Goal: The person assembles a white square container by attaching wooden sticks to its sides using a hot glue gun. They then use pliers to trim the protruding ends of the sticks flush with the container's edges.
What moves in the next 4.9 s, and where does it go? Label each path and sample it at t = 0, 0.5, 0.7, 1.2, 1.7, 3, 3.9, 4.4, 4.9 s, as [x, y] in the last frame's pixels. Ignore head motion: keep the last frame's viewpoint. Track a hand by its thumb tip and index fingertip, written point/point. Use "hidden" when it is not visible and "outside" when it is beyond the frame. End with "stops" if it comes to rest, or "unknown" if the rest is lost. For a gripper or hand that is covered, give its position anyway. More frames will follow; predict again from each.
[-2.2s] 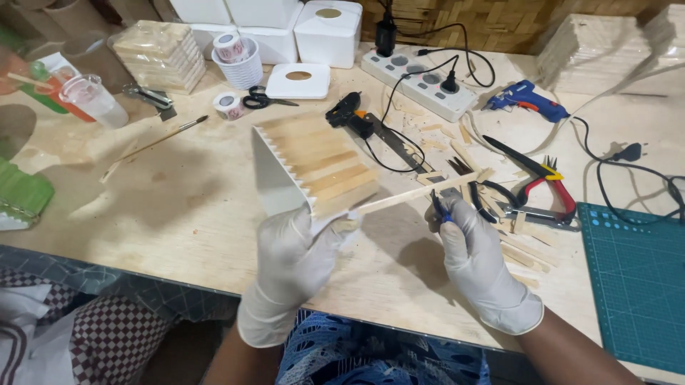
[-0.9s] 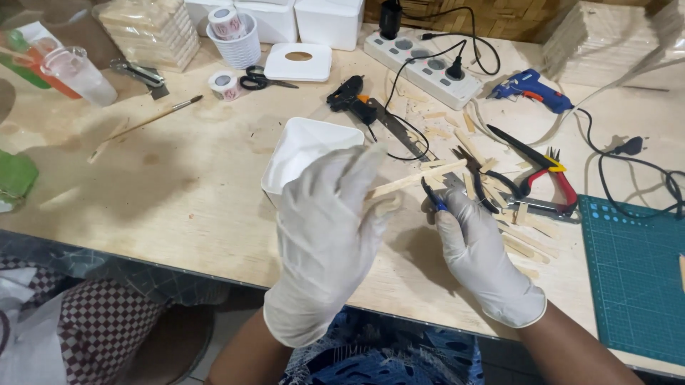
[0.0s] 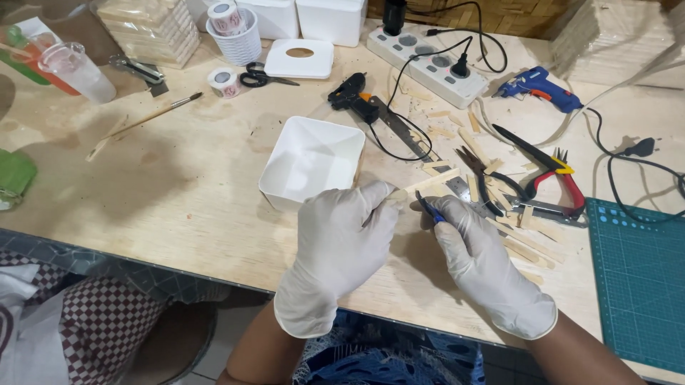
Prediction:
blue-handled cutting pliers: [433, 212] [435, 212] [432, 212] [430, 214] [431, 215] [471, 189] [459, 187] [451, 187] [453, 188]
flat wooden craft stick: [412, 188] [413, 189] [411, 189] [407, 189] [413, 195] [453, 163] [441, 167] [433, 158] [439, 160]
left hand: [393, 202]/[390, 212] [396, 204]/[389, 216] [395, 203]/[382, 222] [390, 204]/[388, 213] [396, 208]/[385, 224] [440, 170]/[426, 180] [422, 178]/[426, 174] [410, 169]/[415, 166] [415, 172]/[420, 168]
right hand: [436, 212]/[421, 213] [442, 215]/[426, 217] [438, 214]/[426, 215] [435, 218]/[423, 224] [437, 225]/[423, 236] [458, 187]/[452, 188] [457, 192]/[446, 194] [452, 190]/[442, 180] [453, 186]/[438, 192]

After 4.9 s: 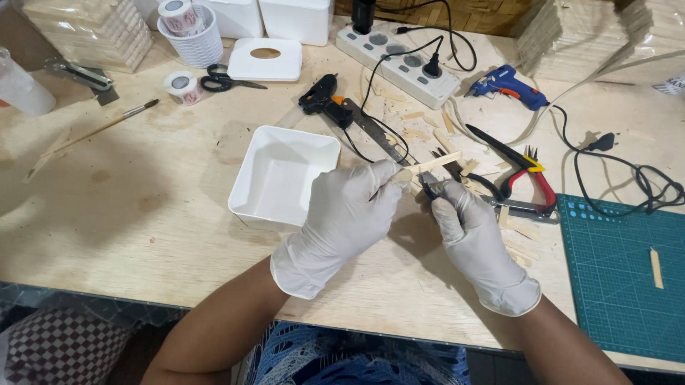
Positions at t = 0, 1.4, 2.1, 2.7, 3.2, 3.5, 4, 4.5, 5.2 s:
left hand: [396, 182]/[400, 177] [398, 189]/[406, 178] [393, 185]/[398, 187] [396, 186]/[399, 184] [397, 188]/[401, 183] [398, 190]/[401, 188] [397, 193]/[398, 196] [395, 186]/[401, 186] [398, 190]/[402, 178]
right hand: [434, 193]/[419, 199] [432, 201]/[432, 207] [425, 197]/[417, 192] [435, 197]/[419, 195] [431, 196]/[419, 200] [431, 202]/[433, 203] [431, 202]/[433, 205] [428, 199]/[419, 187] [427, 199]/[414, 202]

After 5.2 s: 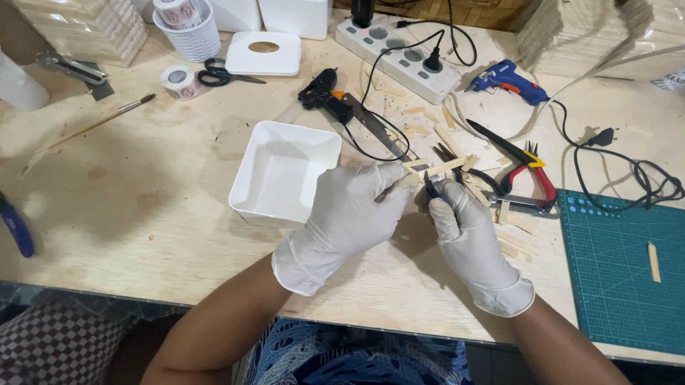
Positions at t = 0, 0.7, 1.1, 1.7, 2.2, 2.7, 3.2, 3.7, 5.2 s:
blue-handled cutting pliers: [435, 192] [438, 191] [465, 190] [473, 189] [425, 212] [426, 216] [435, 213] [431, 223] [432, 224]
flat wooden craft stick: [424, 174] [409, 179] [419, 197] [412, 182] [388, 170] [390, 171] [386, 168] [387, 176] [389, 181]
left hand: [402, 185]/[406, 174] [402, 182]/[409, 176] [409, 205]/[402, 220] [415, 169]/[430, 178] [388, 151]/[401, 174] [395, 155]/[402, 178] [389, 154]/[385, 182] [390, 159]/[371, 192] [395, 164]/[384, 197]
right hand: [431, 195]/[418, 198] [430, 193]/[426, 189] [427, 198]/[436, 191] [448, 188]/[439, 194] [435, 220]/[418, 228] [436, 224]/[423, 233] [431, 221]/[433, 222] [426, 227]/[432, 231] [428, 231]/[421, 219]

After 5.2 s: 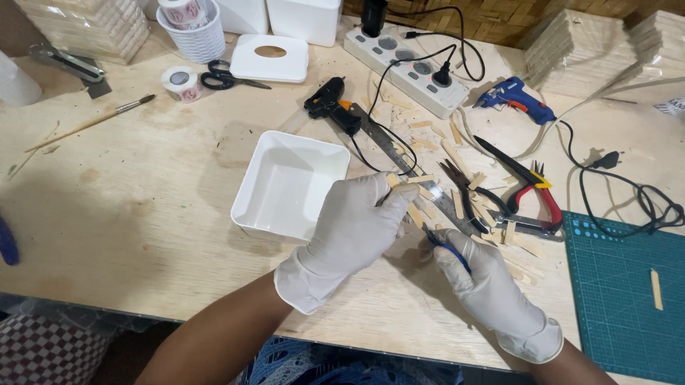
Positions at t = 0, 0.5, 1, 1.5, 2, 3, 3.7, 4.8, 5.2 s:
blue-handled cutting pliers: [444, 246] [444, 246] [443, 250] [437, 255] [437, 255] [438, 258] [434, 257] [437, 265] [435, 259]
flat wooden craft stick: [407, 203] [407, 202] [406, 205] [404, 210] [404, 210] [406, 211] [406, 212] [409, 221] [407, 215]
left hand: [414, 186]/[401, 220] [413, 187]/[399, 213] [407, 191]/[414, 209] [413, 197]/[388, 217] [410, 196]/[402, 210] [415, 198]/[390, 220] [416, 200]/[393, 226] [418, 207]/[406, 240] [415, 202]/[375, 223]
right hand: [441, 254]/[433, 239] [440, 254]/[428, 238] [437, 259]/[430, 237] [430, 263]/[427, 237] [431, 263]/[423, 244] [428, 264]/[427, 257] [428, 266]/[421, 241] [431, 267]/[434, 263] [425, 264]/[420, 245]

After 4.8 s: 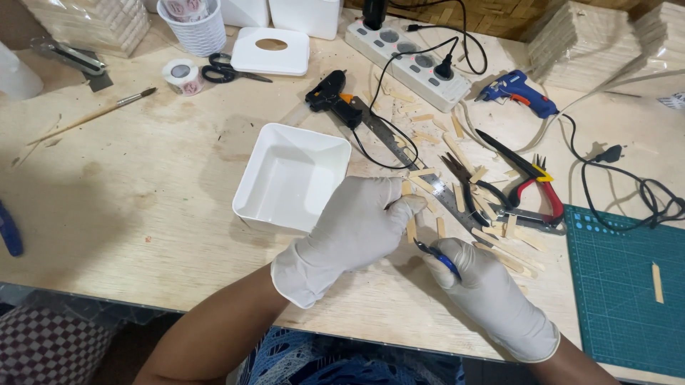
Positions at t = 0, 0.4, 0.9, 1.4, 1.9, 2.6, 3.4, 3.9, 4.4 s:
left hand: [418, 199]/[406, 231] [415, 193]/[376, 214] [423, 194]/[391, 220] [428, 201]/[399, 217] [421, 194]/[394, 214] [422, 192]/[395, 215] [420, 201]/[398, 223] [424, 193]/[401, 214] [428, 197]/[411, 219]
right hand: [432, 259]/[434, 255] [425, 256]/[421, 238] [429, 256]/[437, 248] [427, 250]/[443, 251] [426, 250]/[430, 237] [430, 249]/[431, 243] [432, 252]/[443, 251] [423, 256]/[431, 234] [427, 258]/[446, 245]

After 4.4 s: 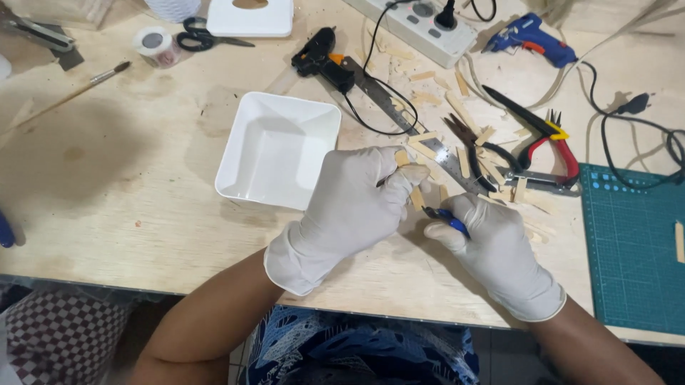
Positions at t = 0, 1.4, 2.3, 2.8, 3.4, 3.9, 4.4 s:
flat wooden craft stick: [412, 183] [401, 163] [407, 179] [405, 179] [406, 180] [407, 182] [409, 188]
left hand: [420, 165]/[402, 190] [407, 142]/[417, 165] [413, 164]/[420, 181] [413, 165]/[405, 189] [414, 164]/[391, 194] [412, 169]/[418, 173] [418, 173]/[416, 192]
right hand: [426, 230]/[447, 215] [434, 231]/[451, 214] [435, 234]/[427, 233] [435, 236]/[425, 231] [436, 233]/[424, 228] [430, 232]/[435, 230] [425, 231]/[443, 225]

